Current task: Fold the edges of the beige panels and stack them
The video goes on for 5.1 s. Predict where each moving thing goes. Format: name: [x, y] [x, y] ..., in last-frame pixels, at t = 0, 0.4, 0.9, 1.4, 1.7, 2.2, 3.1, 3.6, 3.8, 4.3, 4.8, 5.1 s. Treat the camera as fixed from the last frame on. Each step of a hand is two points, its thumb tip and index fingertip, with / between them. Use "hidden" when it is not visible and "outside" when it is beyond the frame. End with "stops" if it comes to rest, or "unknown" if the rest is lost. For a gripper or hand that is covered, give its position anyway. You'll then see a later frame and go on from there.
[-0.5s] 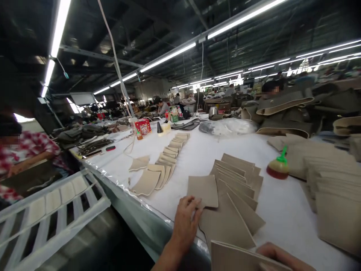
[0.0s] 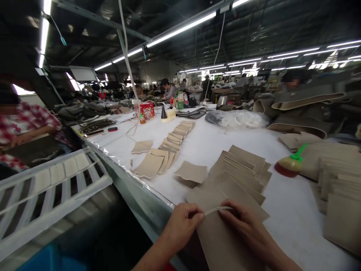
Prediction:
large beige panel: [227, 242] outside outside outside outside outside outside outside outside outside outside outside
left hand: [205, 218]/[208, 225] [209, 248]/[208, 254] outside outside outside [210, 270]/outside outside outside outside outside outside outside
right hand: [221, 211]/[223, 221] [225, 243]/[225, 255] outside outside outside outside outside outside outside outside outside outside

